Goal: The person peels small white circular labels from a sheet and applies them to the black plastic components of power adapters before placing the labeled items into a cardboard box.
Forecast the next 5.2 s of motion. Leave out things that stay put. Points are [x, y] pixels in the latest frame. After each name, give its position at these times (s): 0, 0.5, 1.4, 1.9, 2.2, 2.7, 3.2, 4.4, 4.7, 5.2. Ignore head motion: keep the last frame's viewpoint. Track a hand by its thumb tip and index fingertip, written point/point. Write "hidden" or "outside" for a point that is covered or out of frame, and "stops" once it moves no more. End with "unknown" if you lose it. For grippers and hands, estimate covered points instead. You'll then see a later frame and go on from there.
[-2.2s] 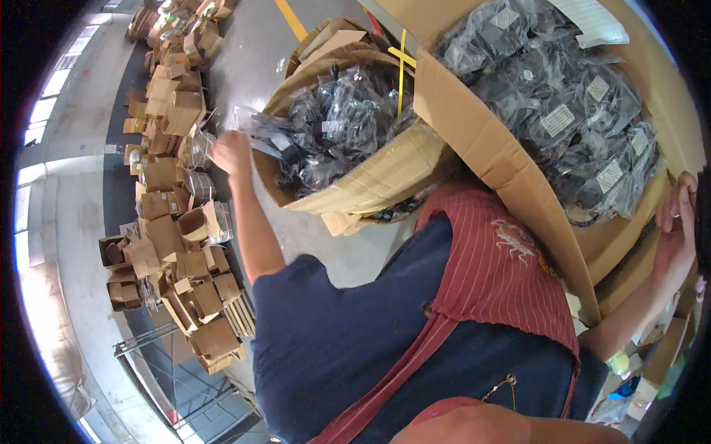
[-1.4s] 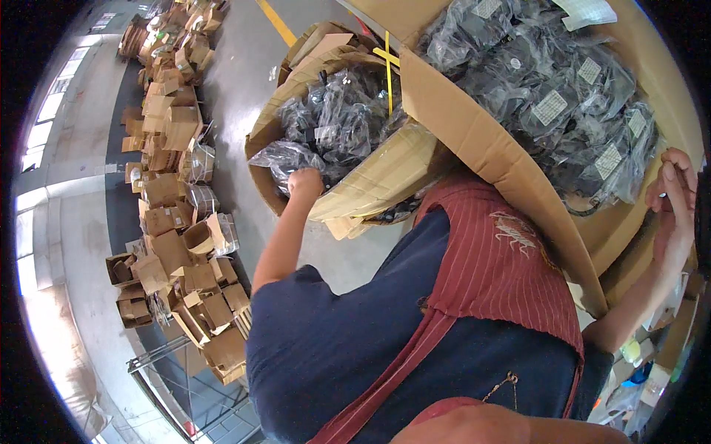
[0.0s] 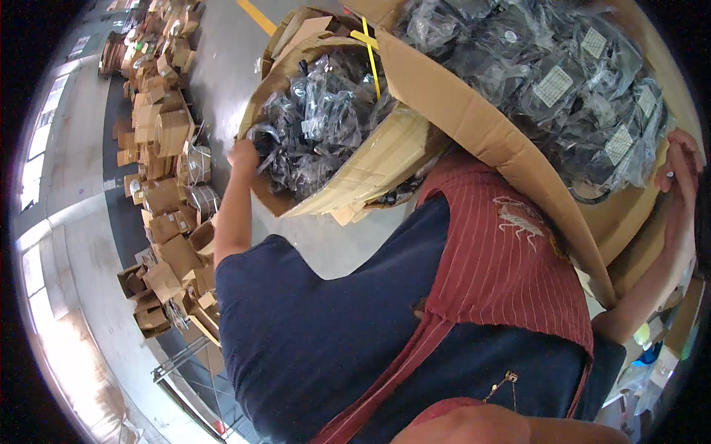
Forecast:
bagged black power adapter: [643, 104] [643, 104] [643, 104] [643, 104] [649, 122] [694, 179] [624, 113] [585, 81] [580, 79] [573, 94]
small white round label: [670, 174] [669, 167] [690, 161] hidden hidden hidden hidden [688, 139] stops
left hand: [253, 154]/[253, 155] [251, 126]/[245, 127] outside [645, 105]/[638, 71] [649, 118]/[659, 84] unknown

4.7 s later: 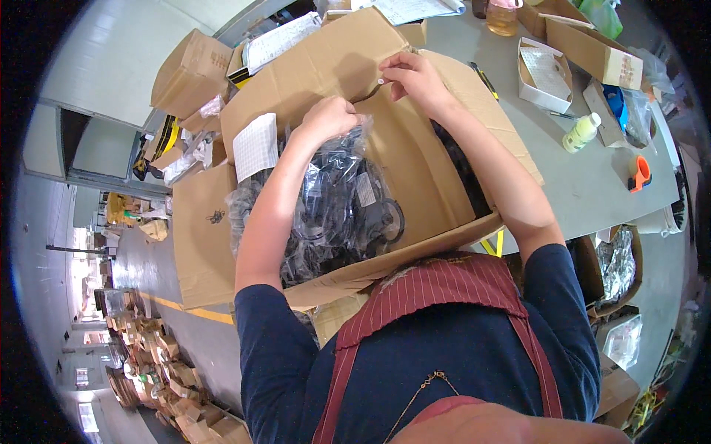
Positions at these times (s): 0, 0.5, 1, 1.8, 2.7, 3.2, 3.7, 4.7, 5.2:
bagged black power adapter: [331, 189] [332, 207] [337, 212] [348, 222] [354, 220] [355, 221] [353, 221] [237, 288] [265, 366]
small white round label: [381, 80] [383, 80] [375, 83] hidden hidden hidden hidden hidden [216, 378]
left hand: [364, 119]/[357, 121] [365, 162]/[347, 162] [359, 154]/[350, 156] [368, 164]/[362, 167] [376, 165]/[359, 159] [375, 164]/[364, 155] [380, 165]/[365, 164] [161, 338]/[157, 332] [222, 369]/[219, 371]
right hand: [387, 70]/[382, 69] [387, 71]/[382, 69] [381, 71]/[377, 71] [359, 139]/[343, 117] [373, 135]/[359, 128] [368, 149]/[361, 136] [378, 101]/[396, 97] [375, 94]/[386, 98] [364, 114]/[373, 117]

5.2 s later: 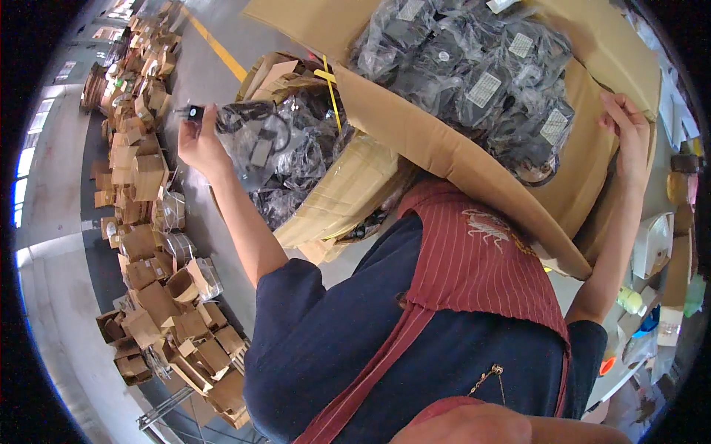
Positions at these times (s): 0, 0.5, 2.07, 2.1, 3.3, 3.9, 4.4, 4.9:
bagged black power adapter: [256, 139] [301, 122] hidden hidden hidden hidden hidden hidden
white sheet of round labels: [502, 4] [502, 4] [502, 4] [502, 4] [575, 98] [567, 119] [560, 130] [561, 171]
left hand: [211, 106]/[204, 107] [269, 114]/[274, 111] [236, 35]/[233, 26] [233, 27]/[229, 19] [580, 52]/[587, 58] [578, 81]/[583, 87] [579, 88]/[585, 88] [576, 91]/[578, 93]
right hand: [607, 97]/[606, 106] [611, 95]/[605, 94] [609, 100]/[604, 93] [608, 100]/[604, 93] [662, 112]/[642, 81] [606, 99]/[620, 79] [615, 96]/[618, 84] [599, 98]/[596, 86]

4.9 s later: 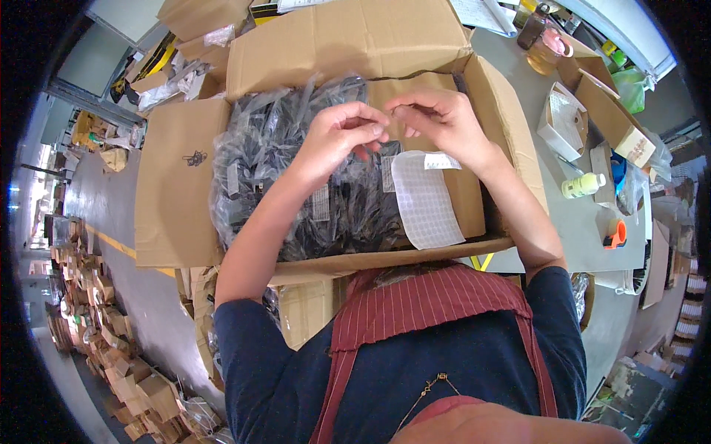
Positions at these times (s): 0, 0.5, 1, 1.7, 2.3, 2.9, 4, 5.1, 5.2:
bagged black power adapter: [375, 200] [375, 200] [375, 200] [375, 200] [375, 200] [375, 200] [375, 200] [397, 202] [397, 199]
white sheet of round labels: [427, 198] [427, 198] [400, 186] [394, 155] [387, 175] [378, 187] [267, 124] stops
left hand: [381, 129]/[387, 125] [377, 131]/[382, 118] [386, 128]/[388, 108] [371, 107]/[377, 87] [382, 119]/[380, 111] [381, 122]/[378, 121] [396, 155]/[392, 136] [390, 142]/[375, 110] [387, 140]/[376, 111]
right hand: [402, 113]/[392, 106] [440, 168]/[412, 128] [409, 137]/[404, 125] [436, 102]/[414, 95] [409, 118]/[404, 104] [408, 121]/[410, 112] [421, 91]/[420, 83] [436, 77]/[445, 44] [435, 78]/[445, 43]

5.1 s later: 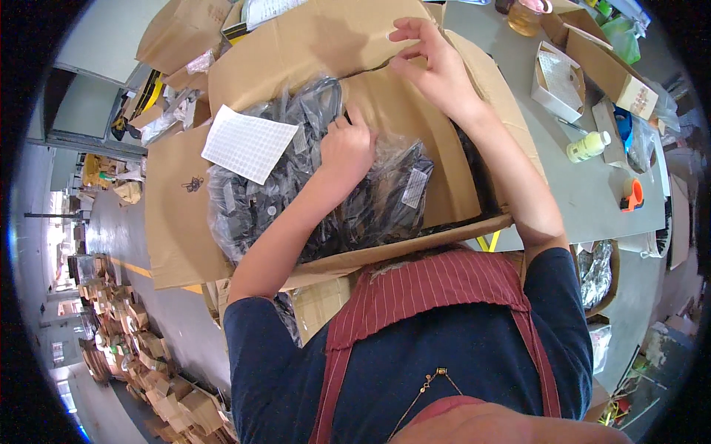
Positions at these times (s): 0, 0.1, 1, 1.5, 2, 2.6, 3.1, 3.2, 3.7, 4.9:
bagged black power adapter: [389, 194] [388, 192] [381, 191] [382, 191] [383, 191] [384, 191] [388, 191] [389, 191] [389, 192] [248, 350]
small white round label: hidden hidden [388, 106] hidden hidden hidden hidden hidden [422, 90] [415, 92]
left hand: [374, 135]/[352, 107] [371, 133]/[355, 107] [355, 113]/[347, 120] [353, 115]/[357, 114] unknown
right hand: [397, 62]/[399, 26] [396, 63]/[399, 26] [377, 87]/[374, 85] [380, 92]/[379, 84] [383, 93]/[382, 84] [380, 93]/[382, 83] [389, 78]/[408, 86] [389, 75]/[407, 83] [391, 65]/[408, 77] [392, 67]/[395, 74]

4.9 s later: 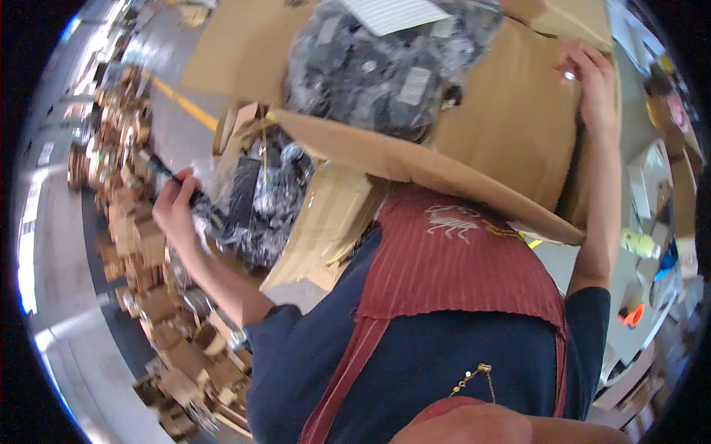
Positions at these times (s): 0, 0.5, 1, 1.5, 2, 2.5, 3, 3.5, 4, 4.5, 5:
bagged black power adapter: [461, 31] [461, 31] [461, 31] [461, 31] [461, 31] [461, 16] [467, 14] [498, 86] [479, 49] [452, 99] [480, 119]
small white round label: [569, 75] [565, 78] [576, 73] [569, 75] [553, 74] [560, 73] [571, 70] [609, 49] [613, 56] [605, 50] [603, 42]
yellow plastic strap: [264, 147] [264, 147] [263, 142] [258, 119] [265, 126] hidden hidden hidden hidden hidden hidden
left hand: [188, 180]/[186, 174] [255, 229]/[239, 205] [275, 203]/[269, 194] [272, 143]/[276, 132] [455, 58]/[477, 47] [473, 77]/[491, 69] [496, 65]/[513, 57] [545, 63]/[548, 43] outside [462, 7]/[479, 15] [524, 25]/[517, 29]
right hand: [566, 42]/[563, 50] [557, 44]/[558, 57] [574, 43]/[570, 51] [569, 43]/[564, 52] [558, 43]/[552, 58] [566, 42]/[561, 60] [582, 43]/[571, 57] [622, 54]/[617, 43] [622, 66]/[628, 48] [615, 59]/[619, 43] [618, 53]/[619, 35]

